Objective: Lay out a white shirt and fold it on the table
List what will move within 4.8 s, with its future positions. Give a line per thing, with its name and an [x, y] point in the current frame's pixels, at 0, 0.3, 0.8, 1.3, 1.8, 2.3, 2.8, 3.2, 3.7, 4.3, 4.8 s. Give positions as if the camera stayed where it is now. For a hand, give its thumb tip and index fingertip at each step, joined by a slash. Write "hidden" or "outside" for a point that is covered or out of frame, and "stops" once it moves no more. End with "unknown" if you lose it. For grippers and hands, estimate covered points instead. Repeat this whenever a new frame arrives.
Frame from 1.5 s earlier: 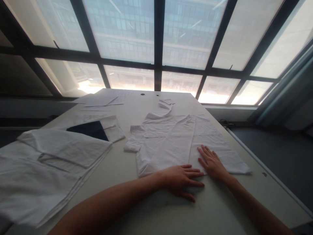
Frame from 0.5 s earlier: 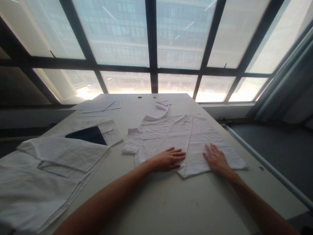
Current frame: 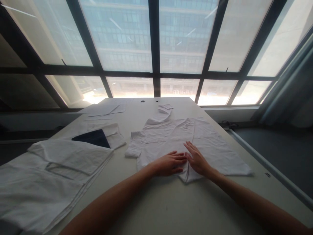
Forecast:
left hand: [183, 172]/[191, 164] [183, 165]/[189, 166] [179, 171]/[185, 159] [162, 182]/[166, 163] [164, 186]/[173, 174] [165, 185]/[172, 182] [164, 183]/[170, 166] [165, 186]/[171, 168] [159, 170]/[162, 158] [161, 177]/[164, 160] unknown
right hand: [187, 154]/[183, 144] [186, 155]/[183, 148] [187, 155]/[183, 147] [187, 155]/[183, 147] [179, 176]/[170, 164] [182, 182]/[175, 183] [180, 174]/[175, 179] [179, 169]/[173, 159] unknown

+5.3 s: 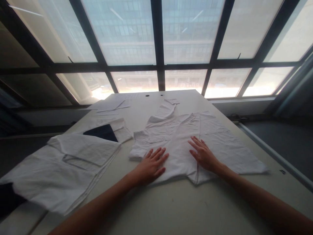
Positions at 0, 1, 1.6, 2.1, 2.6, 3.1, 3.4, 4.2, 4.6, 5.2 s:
white shirt: [186, 144] [187, 144] [186, 143] [186, 143] [186, 142] [186, 143] [187, 144] [187, 147] [188, 148] [189, 150]
left hand: [165, 168]/[169, 155] [166, 169]/[170, 155] [171, 186]/[182, 170] stops
right hand: [190, 150]/[187, 141] [199, 185]/[200, 187] [186, 164]/[180, 151] [204, 140]/[203, 133] [233, 137]/[236, 130] [239, 155]/[239, 146] [250, 151]/[256, 143] unknown

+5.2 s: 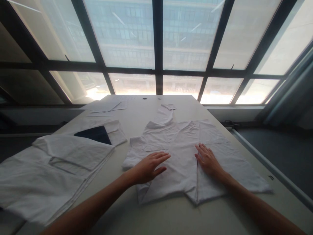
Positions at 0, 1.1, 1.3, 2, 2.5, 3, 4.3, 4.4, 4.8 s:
white shirt: [184, 155] [183, 158] [183, 159] stops
left hand: [167, 169]/[172, 157] [178, 149]/[180, 141] [178, 149]/[180, 142] unknown
right hand: [196, 154]/[195, 146] [190, 146]/[187, 139] [187, 138]/[185, 132] [206, 125]/[208, 123] [201, 121]/[202, 118] [191, 127]/[192, 123] [197, 125]/[198, 123] [198, 124]/[199, 121] [188, 128]/[189, 125]

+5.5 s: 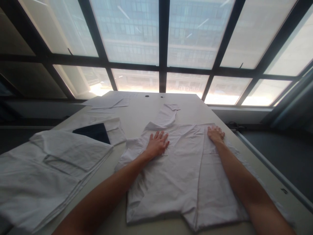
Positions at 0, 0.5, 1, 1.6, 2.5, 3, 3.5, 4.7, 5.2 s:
right hand: [210, 127]/[212, 127] [197, 128]/[197, 125] [201, 127]/[202, 125] [203, 127]/[204, 126] [203, 127]/[202, 126] [202, 127]/[203, 126] [217, 130]/[216, 127] [188, 130]/[188, 126] [185, 132]/[185, 127]

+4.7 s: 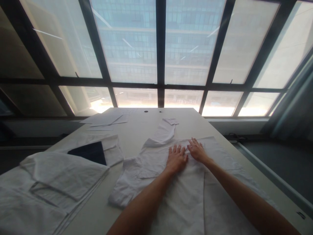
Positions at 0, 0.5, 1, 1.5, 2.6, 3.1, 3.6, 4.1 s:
left hand: [188, 155]/[185, 148] [185, 154]/[185, 147] [187, 155]/[186, 147] [187, 156]/[186, 148] [187, 156]/[184, 148] [188, 157]/[187, 148] [182, 154]/[180, 147] [164, 160]/[164, 152]
right hand: [188, 145]/[188, 140] [186, 147]/[186, 142] [187, 147]/[185, 142] [188, 147]/[189, 141] [195, 146]/[195, 142] [191, 145]/[192, 138] [188, 147]/[189, 142] [188, 147]/[189, 142]

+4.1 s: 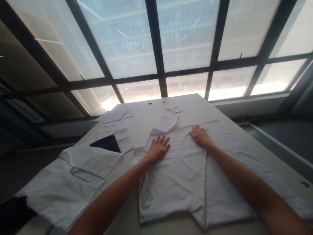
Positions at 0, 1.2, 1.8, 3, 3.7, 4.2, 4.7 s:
white shirt: [190, 165] [187, 167] [189, 166] [189, 166] [188, 165] [185, 171] [188, 172]
left hand: [169, 145]/[169, 138] [160, 124]/[158, 122] [162, 115]/[164, 113] [171, 144]/[173, 141] [165, 136]/[168, 134] [157, 133]/[161, 131] [160, 136]/[163, 133]
right hand: [191, 132]/[192, 128] [193, 130]/[191, 126] [193, 129]/[191, 126] [171, 126]/[169, 127] [177, 111]/[175, 111] [213, 146]/[205, 146] [219, 178]/[216, 179]

